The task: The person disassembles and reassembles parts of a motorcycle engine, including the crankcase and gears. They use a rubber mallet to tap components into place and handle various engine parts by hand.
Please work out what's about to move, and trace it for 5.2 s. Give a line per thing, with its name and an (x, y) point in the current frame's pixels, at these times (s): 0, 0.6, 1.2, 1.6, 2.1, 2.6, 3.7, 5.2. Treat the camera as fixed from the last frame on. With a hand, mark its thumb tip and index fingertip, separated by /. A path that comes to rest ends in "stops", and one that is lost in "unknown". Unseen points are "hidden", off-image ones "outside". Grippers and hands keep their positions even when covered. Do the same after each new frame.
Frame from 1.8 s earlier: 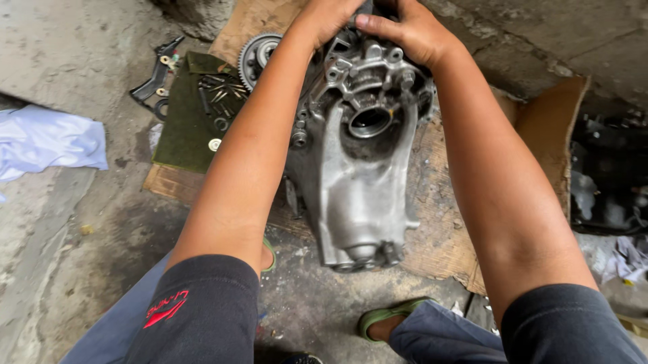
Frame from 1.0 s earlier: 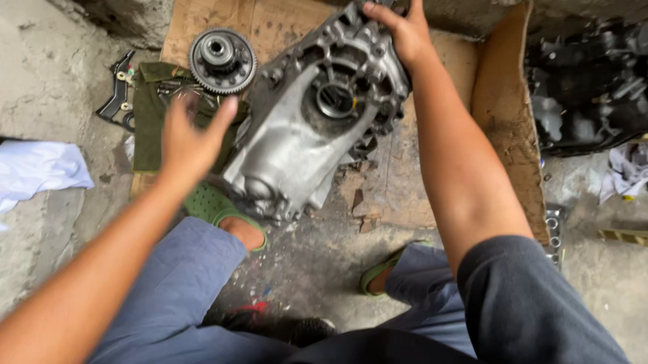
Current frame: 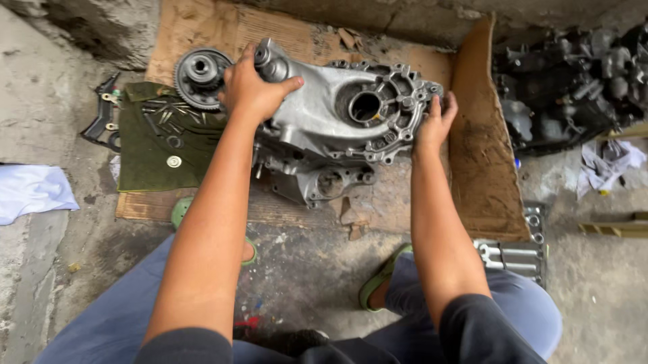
silver metal crankcase housing: (339, 126) (383, 163) (374, 168) (369, 165) (375, 160) (367, 160) (372, 168) (373, 168)
black rubber mallet: hidden hidden hidden hidden hidden (464, 360) hidden (424, 269)
left hand: (299, 84)/(248, 45) (411, 144)/(390, 97) (371, 129)/(342, 105) (370, 127)/(342, 114) (353, 130)/(327, 119) (343, 109)/(310, 94) (362, 118)/(342, 86) (373, 128)/(353, 93)
right hand: (436, 96)/(449, 89) (471, 153)/(473, 143) (385, 119)/(412, 111) (388, 126)/(411, 119) (377, 130)/(408, 111) (547, 231)/(555, 225) (573, 352)/(590, 351) (401, 245)/(404, 253)

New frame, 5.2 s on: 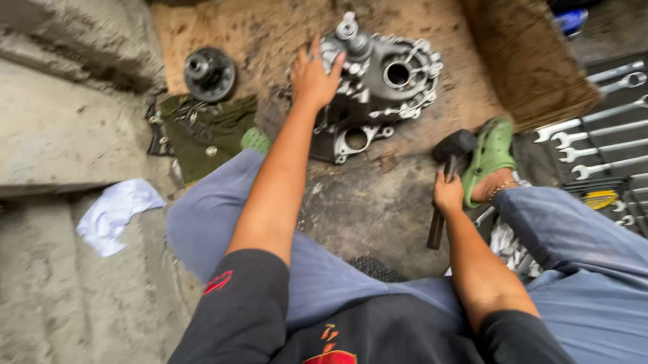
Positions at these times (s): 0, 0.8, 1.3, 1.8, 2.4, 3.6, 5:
silver metal crankcase housing: (367, 93) (372, 91) (369, 92) (368, 89) (372, 91) (366, 88) (349, 94)
black rubber mallet: (449, 174) (478, 59) (437, 180) (442, 178) (451, 143) (419, 147) (344, 10)
left hand: (346, 52)/(315, 27) (344, 59)/(318, 35) (341, 57)/(316, 31) (340, 55)/(313, 30) (342, 55)/(315, 30) (333, 43)/(314, 24) (290, 66)/(297, 73)
right hand: (440, 164)/(450, 172) (453, 83)/(476, 61) (417, 193)/(431, 188) (413, 189)/(421, 194) (420, 154)/(439, 156) (412, 173)/(421, 173) (370, 48)/(382, 48)

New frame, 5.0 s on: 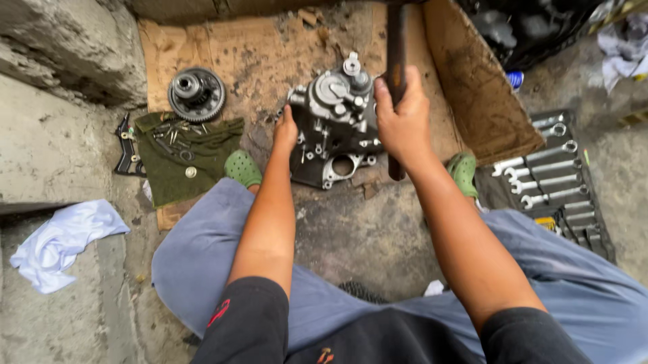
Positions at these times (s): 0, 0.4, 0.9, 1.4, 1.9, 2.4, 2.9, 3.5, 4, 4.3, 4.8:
black rubber mallet: (396, 56) (362, 104) (372, 117) (383, 60) (335, 77) (347, 96) (348, 82) (377, 77) (639, 101) (541, 211) (498, 229)
left hand: (287, 95)/(289, 103) (287, 95)/(290, 107) (292, 119)/(288, 134) (309, 155)/(310, 163) (306, 163)/(302, 166) (308, 164)/(304, 166) (305, 153)/(299, 155) (313, 151)/(302, 150) (309, 154)/(305, 156) (303, 156)/(299, 160) (301, 158)/(293, 158)
right hand: (379, 88)/(387, 90) (358, 131)/(369, 121) (359, 137)/(363, 139) (372, 81)/(377, 80) (340, 114)/(353, 108) (343, 122)/(359, 123) (342, 107)/(357, 108) (373, 103)/(384, 103) (609, 128)/(642, 113) (523, 232)/(540, 233) (502, 263)/(524, 261)

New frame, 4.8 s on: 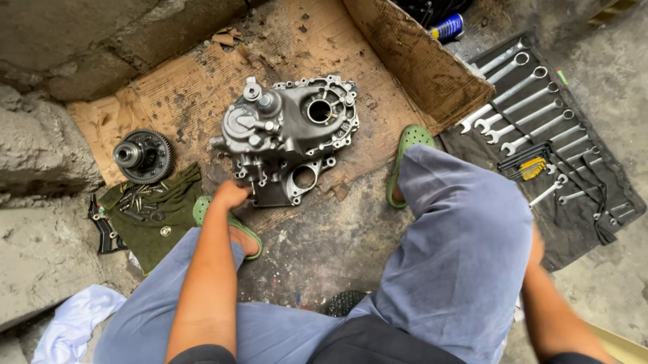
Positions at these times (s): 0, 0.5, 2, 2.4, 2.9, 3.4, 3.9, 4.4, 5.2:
black rubber mallet: (462, 198) (431, 226) (431, 226) (431, 226) (431, 226) (431, 226) (431, 226) (431, 226) hidden
left hand: (257, 184)/(251, 186) (171, 113)/(159, 100) (223, 184)/(209, 163) (219, 185)/(204, 165) (220, 186)/(205, 167) (217, 171)/(158, 115) (119, 170)/(87, 119) (117, 138)/(122, 186) (220, 154)/(237, 170)
right hand: (494, 220)/(517, 211) outside (400, 111)/(391, 83) (397, 111)/(387, 81) (394, 135)/outside (408, 124)/outside (470, 60)/outside (472, 7)/(491, 31) (301, 96)/(326, 97)

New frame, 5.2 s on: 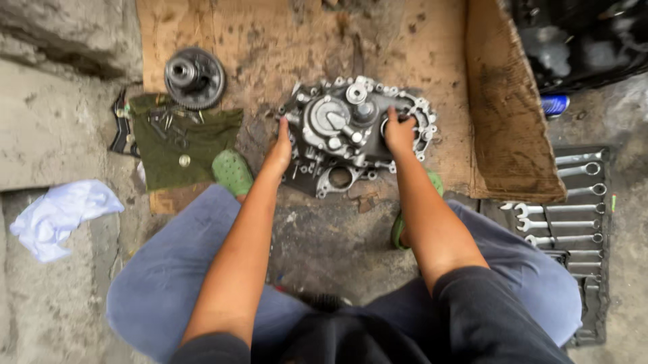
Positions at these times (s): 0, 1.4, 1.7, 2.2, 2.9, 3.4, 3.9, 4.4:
silver metal crankcase housing: (352, 133) (352, 145) (349, 147) (351, 151) (349, 146) stops
left hand: (283, 116)/(286, 132) (291, 153)/(297, 158) (289, 158)/(297, 167) (289, 159)/(291, 166) (289, 153)/(270, 172) (290, 146)/(277, 161) stops
right hand: (390, 99)/(409, 108) (384, 94)/(412, 111) (383, 99)/(410, 116) (381, 103)/(408, 118) (382, 97)/(413, 116) (383, 108)/(407, 119) (379, 112)/(398, 120) (384, 101)/(403, 120)

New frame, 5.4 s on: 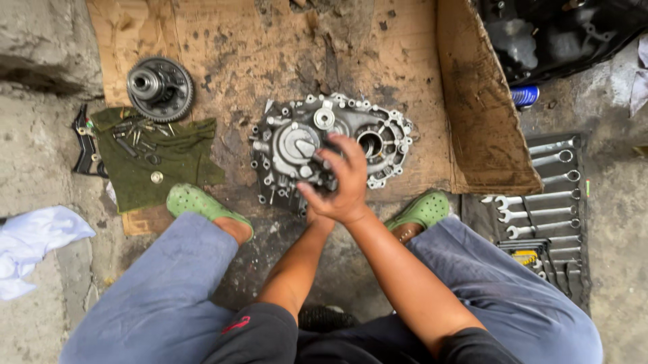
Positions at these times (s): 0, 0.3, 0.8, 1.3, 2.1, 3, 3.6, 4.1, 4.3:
silver metal crankcase housing: (329, 147) (329, 147) (324, 147) (306, 90) (371, 123) (395, 113) (355, 165) (348, 147) (347, 142)
left hand: (338, 192)/(331, 169) (335, 188)/(336, 160) (315, 205)/(320, 190) (289, 156)/(267, 152) (337, 132)/(335, 106) (393, 87)/(382, 81) (351, 180)/(340, 174) (320, 89)/(310, 107) (316, 78)/(309, 107)
right hand: (309, 179)/(330, 150) (296, 181)/(313, 149) (281, 158)/(306, 120) (354, 8)/(387, 4) (449, 109)/(443, 119) (453, 113)/(458, 127) (439, 127)/(428, 133) (426, 118)/(422, 130) (423, 119)/(420, 131)

